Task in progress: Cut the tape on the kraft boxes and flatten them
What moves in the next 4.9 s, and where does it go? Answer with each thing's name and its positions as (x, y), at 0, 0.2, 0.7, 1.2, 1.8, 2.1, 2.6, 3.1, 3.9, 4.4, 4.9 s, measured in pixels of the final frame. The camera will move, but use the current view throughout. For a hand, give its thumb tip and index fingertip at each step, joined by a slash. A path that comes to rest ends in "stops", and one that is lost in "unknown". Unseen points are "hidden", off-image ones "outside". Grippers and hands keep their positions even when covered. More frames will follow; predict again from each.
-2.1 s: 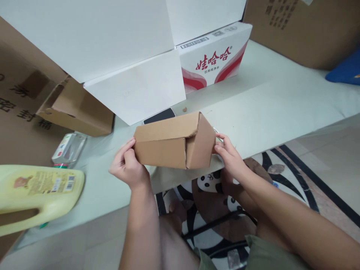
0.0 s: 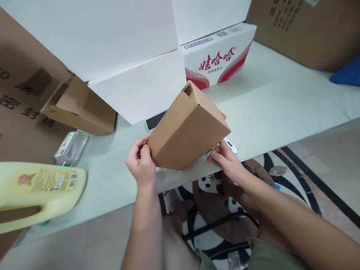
left hand: (145, 145)/(149, 138) (146, 145)/(150, 139) (147, 145)/(151, 138) (147, 145)/(151, 139) (148, 146)/(152, 139) (149, 145)/(151, 139) (158, 141)/(162, 141) (158, 139)/(159, 140) (160, 144)/(159, 138) (166, 141)/(168, 139) (168, 142)/(170, 138)
right hand: (210, 152)/(208, 140) (209, 152)/(208, 143) (208, 154)/(207, 148) (207, 155)/(205, 153) (206, 156)/(205, 155) (207, 155)/(205, 146) (213, 149)/(213, 136) (212, 149)/(210, 137) (210, 153)/(206, 140) stops

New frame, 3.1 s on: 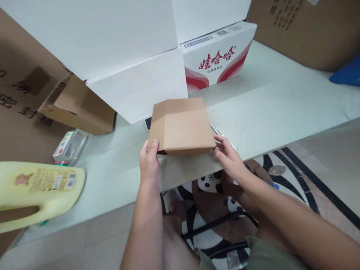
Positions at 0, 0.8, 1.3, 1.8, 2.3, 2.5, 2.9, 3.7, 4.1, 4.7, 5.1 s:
left hand: (157, 139)/(158, 140) (159, 144)/(158, 138) (166, 141)/(167, 139) stops
right hand: (211, 149)/(209, 137) (210, 153)/(206, 140) (210, 153)/(206, 141) (209, 153)/(206, 141) (210, 153)/(207, 142) (210, 153)/(207, 142) (210, 153)/(207, 141) (209, 153)/(206, 142) (209, 153)/(207, 142) (208, 154)/(206, 142) (226, 142)/(225, 137)

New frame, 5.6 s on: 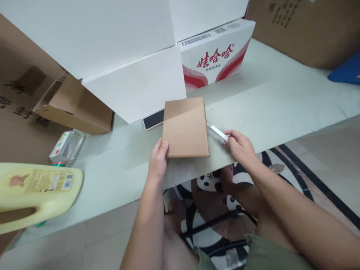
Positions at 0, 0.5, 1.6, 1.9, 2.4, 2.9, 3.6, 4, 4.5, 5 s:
small kraft cardboard box: (186, 128) (186, 129) (186, 129) (187, 130) (189, 133) (189, 133) (190, 134) (190, 134) (190, 134) (189, 131)
left hand: (167, 141)/(172, 138) (165, 141)/(166, 140) (164, 140)/(164, 141) (166, 140)/(166, 142) (168, 141)/(168, 139) (169, 141)/(169, 138) (169, 141)/(169, 137) (169, 141)/(170, 136) (168, 141)/(169, 135) (171, 142)/(165, 133)
right hand: (228, 140)/(221, 138) (222, 137)/(218, 134) (226, 142)/(224, 130) (223, 144)/(222, 137) (223, 142)/(223, 141) (223, 143)/(223, 143) (223, 143)/(223, 144) (222, 143)/(222, 144) (217, 144)/(212, 136) (214, 147)/(209, 133)

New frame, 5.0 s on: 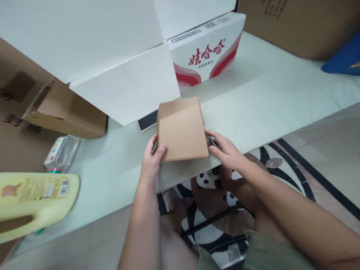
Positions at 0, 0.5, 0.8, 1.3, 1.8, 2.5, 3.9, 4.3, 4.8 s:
small kraft cardboard box: (182, 130) (180, 130) (182, 132) (187, 133) (187, 132) (187, 132) (191, 132) stops
white utility knife: (213, 140) (214, 136) (219, 127) (220, 127) (223, 135) (227, 168) (247, 182) (268, 164) (232, 121)
left hand: (163, 143)/(158, 134) (159, 142)/(161, 137) (160, 141)/(163, 136) (168, 140)/(165, 132) (170, 140)/(166, 132) stops
right hand: (208, 146)/(203, 132) (218, 141)/(215, 129) (223, 135)/(217, 126) (223, 135)/(215, 124) (225, 141)/(217, 131) (227, 177)/(213, 153) (249, 190)/(215, 173) (260, 159)/(253, 160) (232, 137)/(227, 130)

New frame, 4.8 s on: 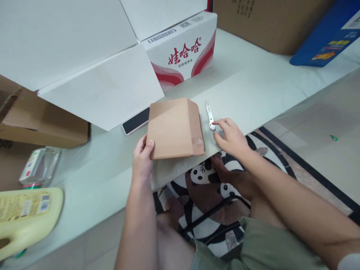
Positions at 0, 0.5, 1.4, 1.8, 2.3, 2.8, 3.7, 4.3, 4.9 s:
right hand: (214, 132)/(210, 125) (200, 155)/(188, 135) (203, 146)/(192, 139) (203, 146)/(191, 137) (204, 146)/(193, 133) (205, 145)/(192, 136) (207, 143)/(192, 136) (206, 142)/(192, 133) (205, 143)/(194, 131)

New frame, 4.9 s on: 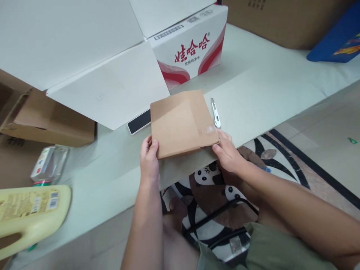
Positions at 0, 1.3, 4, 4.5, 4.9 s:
small kraft cardboard box: (183, 124) (184, 127) hidden (178, 152) (176, 136)
right hand: (213, 145)/(202, 132) (200, 161)/(198, 137) (239, 114)/(230, 120) (217, 136)/(219, 132) (226, 135)/(226, 111)

